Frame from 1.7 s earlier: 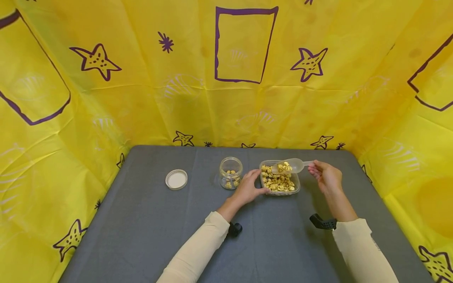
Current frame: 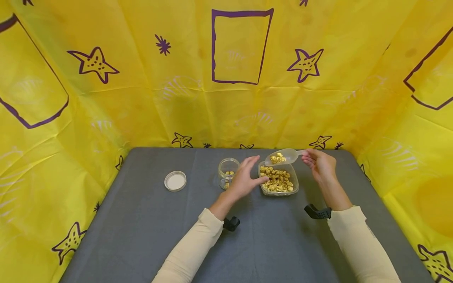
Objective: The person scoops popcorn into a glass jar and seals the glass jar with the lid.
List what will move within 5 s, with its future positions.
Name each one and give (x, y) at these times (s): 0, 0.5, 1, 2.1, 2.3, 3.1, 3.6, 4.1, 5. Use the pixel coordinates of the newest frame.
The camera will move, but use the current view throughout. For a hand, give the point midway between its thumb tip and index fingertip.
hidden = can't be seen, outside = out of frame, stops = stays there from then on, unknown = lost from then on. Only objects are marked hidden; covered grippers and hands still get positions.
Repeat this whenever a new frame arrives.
translucent plastic scoop: (285, 156) (281, 154) (277, 154) (262, 155) (259, 156) (254, 157) (251, 157) (250, 157) (246, 153)
left hand: (262, 167) (255, 164) (246, 161) (229, 164) (228, 166) (225, 170) stops
right hand: (307, 148) (303, 145) (298, 144) (282, 146) (279, 147) (272, 147) (269, 146) (266, 144) (258, 138)

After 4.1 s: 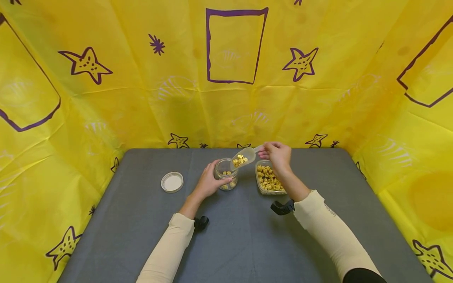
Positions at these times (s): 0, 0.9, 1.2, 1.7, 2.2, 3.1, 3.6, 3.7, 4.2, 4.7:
translucent plastic scoop: (246, 156) (243, 152) (241, 156) (241, 156) (245, 156) (250, 155) (253, 155) (254, 154) (259, 153) (264, 152)
left hand: (223, 170) (222, 170) (223, 170) (223, 171) (223, 170) (220, 168) (220, 167) (221, 166) (222, 162) (227, 159)
right hand: (262, 143) (254, 138) (252, 139) (256, 141) (261, 143) (267, 141) (272, 140) (273, 140) (278, 139) (284, 138)

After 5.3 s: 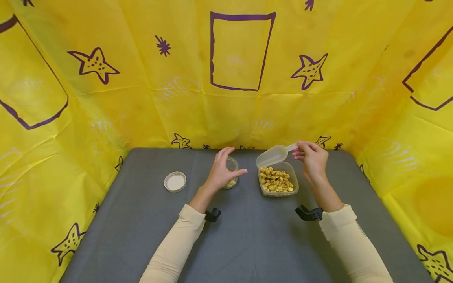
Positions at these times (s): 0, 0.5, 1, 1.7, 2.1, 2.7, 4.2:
translucent plastic scoop: (275, 155) (279, 155) (282, 163) (287, 176) (291, 178) (296, 184) (288, 192)
left hand: (238, 160) (247, 160) (252, 169) (258, 186) (261, 191) stops
right hand: (296, 141) (303, 141) (306, 150) (312, 163) (313, 164) (313, 169) (302, 185)

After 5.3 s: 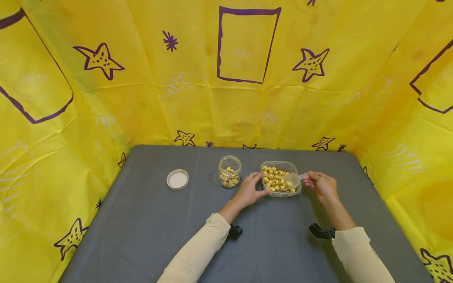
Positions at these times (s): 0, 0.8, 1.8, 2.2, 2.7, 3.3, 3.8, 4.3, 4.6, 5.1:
translucent plastic scoop: (292, 180) (293, 177) (296, 174) (296, 173) (297, 171) (298, 169) (297, 165) (293, 158) (290, 156) (286, 152)
left hand: (265, 182) (265, 182) (265, 182) (265, 180) (266, 177) (267, 173) (264, 170) (262, 164) (259, 162) (254, 159)
right hand: (308, 173) (311, 172) (315, 168) (315, 167) (317, 165) (320, 162) (319, 157) (316, 150) (311, 147) (309, 144)

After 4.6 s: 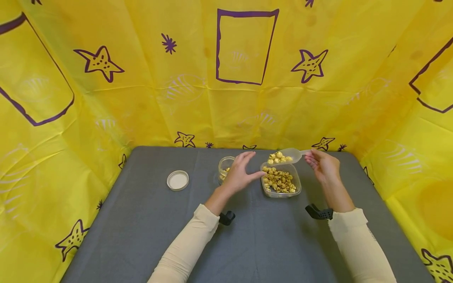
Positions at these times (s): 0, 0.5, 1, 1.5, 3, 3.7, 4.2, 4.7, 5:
translucent plastic scoop: (289, 156) (286, 153) (279, 153) (271, 152) (250, 157) (245, 155) (241, 157) (243, 156) (246, 157)
left hand: (259, 163) (254, 160) (245, 160) (236, 160) (225, 168) stops
right hand: (310, 148) (308, 145) (300, 144) (292, 144) (270, 145) (257, 140) (251, 140) (256, 140) (260, 141)

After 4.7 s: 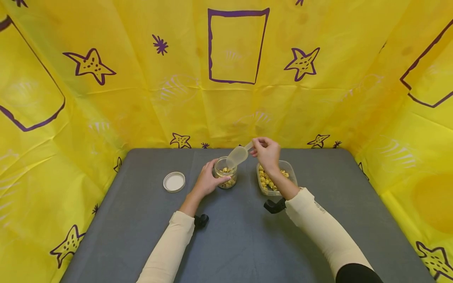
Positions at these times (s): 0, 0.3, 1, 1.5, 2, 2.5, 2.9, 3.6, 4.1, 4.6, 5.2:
translucent plastic scoop: (239, 156) (241, 156) (243, 156) (245, 154) (250, 152) (257, 151) (262, 151) (270, 151) (276, 152) (286, 152) (289, 158)
left hand: (222, 169) (221, 169) (222, 169) (220, 167) (222, 162) (226, 160) (229, 160) (238, 162) (247, 166) (256, 169) (260, 175)
right hand: (251, 140) (255, 140) (258, 139) (260, 137) (267, 135) (275, 135) (281, 135) (291, 136) (298, 138) (308, 138) (309, 144)

